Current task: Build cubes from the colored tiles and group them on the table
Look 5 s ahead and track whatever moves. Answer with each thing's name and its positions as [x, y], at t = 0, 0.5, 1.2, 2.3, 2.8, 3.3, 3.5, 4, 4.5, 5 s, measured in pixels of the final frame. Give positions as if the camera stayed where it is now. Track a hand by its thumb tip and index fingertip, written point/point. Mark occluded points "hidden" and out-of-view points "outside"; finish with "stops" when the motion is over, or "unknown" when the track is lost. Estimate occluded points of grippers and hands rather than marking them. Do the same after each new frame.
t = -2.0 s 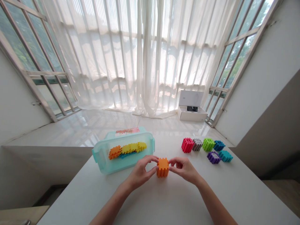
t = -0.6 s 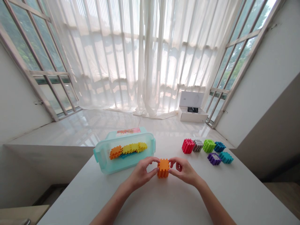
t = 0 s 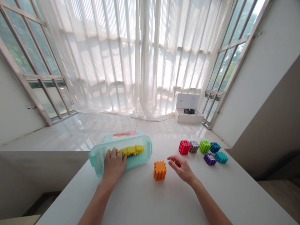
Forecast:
orange tile: [116, 152] [124, 153] [134, 155] [145, 174] [149, 158] [159, 165] stops
left hand: [124, 156]/[121, 152] [120, 155]/[121, 147] [133, 155]/[137, 152] [143, 181]/[149, 172] [145, 165]/[147, 152] [154, 173]/[154, 159] [155, 174]/[154, 160] [154, 168]/[155, 164] [155, 169]/[157, 167] [155, 169]/[157, 167]
right hand: [169, 161]/[168, 161] [170, 159]/[169, 160] [172, 158]/[170, 159] [172, 158]/[171, 160] [176, 157]/[174, 157] [164, 171]/[162, 160] [164, 170]/[162, 161] [165, 167]/[164, 160] [165, 170]/[164, 163] [166, 170]/[164, 163]

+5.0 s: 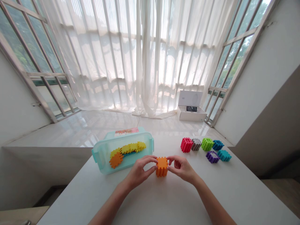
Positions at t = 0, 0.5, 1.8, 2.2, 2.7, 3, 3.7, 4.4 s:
orange tile: [116, 160] [116, 160] [134, 153] [142, 157] [145, 157] [146, 155] [159, 165] [160, 160]
left hand: [157, 166]/[159, 164] [156, 166]/[158, 161] [137, 153]/[138, 145] [147, 160]/[146, 153] [149, 162]/[148, 150] [148, 161]/[147, 147] [156, 172]/[159, 159] [157, 168]/[156, 154]
right hand: [168, 167]/[166, 160] [168, 168]/[166, 161] [173, 157]/[171, 155] [176, 154]/[174, 154] [176, 153]/[174, 154] [176, 154]/[174, 155] [165, 169]/[159, 161] [168, 164]/[166, 164]

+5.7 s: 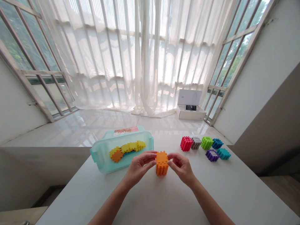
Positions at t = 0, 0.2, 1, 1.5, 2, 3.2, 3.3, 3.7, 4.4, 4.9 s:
orange tile: hidden hidden hidden [165, 169] [165, 166] [163, 164] [162, 163] hidden hidden hidden
orange tile: [162, 157] [162, 157] [162, 159] [163, 159] [156, 151] [160, 155] [161, 157] [162, 161] stops
left hand: [156, 162]/[157, 157] [156, 162]/[157, 156] [158, 162]/[158, 157] [157, 162]/[159, 158] [152, 154]/[150, 150] [155, 158]/[155, 153] [156, 160]/[157, 154] [158, 164]/[159, 157] [158, 164]/[159, 159] [157, 165]/[159, 160]
right hand: [168, 161]/[167, 158] [170, 158]/[167, 154] [168, 163]/[166, 156] [169, 164]/[167, 155] [168, 179]/[166, 155] [165, 168]/[165, 154] [166, 169]/[167, 152] [168, 165]/[167, 156] stops

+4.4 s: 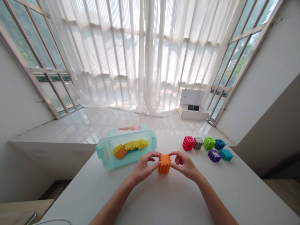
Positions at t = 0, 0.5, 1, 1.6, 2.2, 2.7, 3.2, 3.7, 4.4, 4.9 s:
orange tile: [120, 153] [120, 153] [120, 153] [132, 152] [144, 151] [156, 167] [160, 162] [161, 164] [164, 158] [164, 158]
left hand: [161, 163]/[162, 158] [160, 163]/[162, 159] [159, 164]/[162, 156] [126, 152]/[127, 145] [146, 149]/[144, 144] [159, 161]/[159, 161] [156, 156]/[158, 152] [158, 158]/[155, 159] [160, 162]/[160, 152] [160, 161]/[160, 157]
right hand: [170, 165]/[169, 156] [170, 165]/[169, 157] [170, 166]/[169, 156] [176, 155]/[173, 151] [181, 153]/[179, 152] [163, 179]/[159, 173] [166, 168]/[165, 166] [166, 172]/[164, 160] [171, 164]/[170, 156] [170, 163]/[169, 156]

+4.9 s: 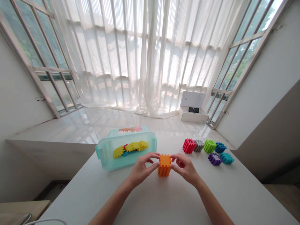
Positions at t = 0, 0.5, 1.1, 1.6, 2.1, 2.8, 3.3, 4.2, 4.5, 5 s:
stack of orange tiles: [164, 168] [164, 168] [164, 168] [164, 168] [164, 168] [165, 167] [165, 166] [185, 159] [196, 159] [205, 157]
orange tile: [165, 160] [165, 160] [165, 161] [165, 161] [165, 160] [165, 160] [165, 159] [185, 153] [196, 153] [206, 152]
left hand: [160, 163]/[161, 159] [161, 164]/[162, 160] [161, 164]/[162, 160] [161, 164]/[162, 161] [160, 170]/[159, 155] [161, 178]/[161, 157] [162, 176]/[161, 157] [181, 167]/[180, 151] [191, 168]/[191, 154] [200, 166]/[198, 153]
right hand: [170, 165]/[169, 159] [171, 165]/[170, 159] [171, 167]/[170, 160] [171, 167]/[169, 160] [175, 162]/[173, 154] [185, 164]/[183, 161] [183, 177]/[182, 176] [179, 188]/[185, 194] [179, 189]/[183, 195] [179, 190]/[183, 195]

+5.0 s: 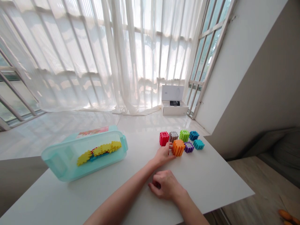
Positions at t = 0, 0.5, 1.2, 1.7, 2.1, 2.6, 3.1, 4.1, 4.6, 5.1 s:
yellow tile: hidden hidden hidden hidden [109, 155] [134, 174] stops
yellow tile: hidden hidden hidden hidden hidden hidden hidden [111, 151] [121, 156] [131, 163]
left hand: [175, 157]/[174, 145] [174, 156]/[175, 143] [114, 150]/[115, 150] [107, 153]/[107, 149] [114, 159]/[112, 151] [134, 188]/[137, 165] [132, 180]/[135, 164] [113, 154]/[114, 151] [120, 162]/[119, 153] [131, 172]/[130, 158]
right hand: [152, 185]/[156, 189] [153, 184]/[156, 188] [148, 172]/[155, 179] [142, 153]/[147, 161] [141, 153]/[145, 161] [139, 169]/[137, 166] [138, 168]/[138, 165] [138, 164]/[137, 165] [139, 156]/[139, 160] [137, 169]/[136, 158]

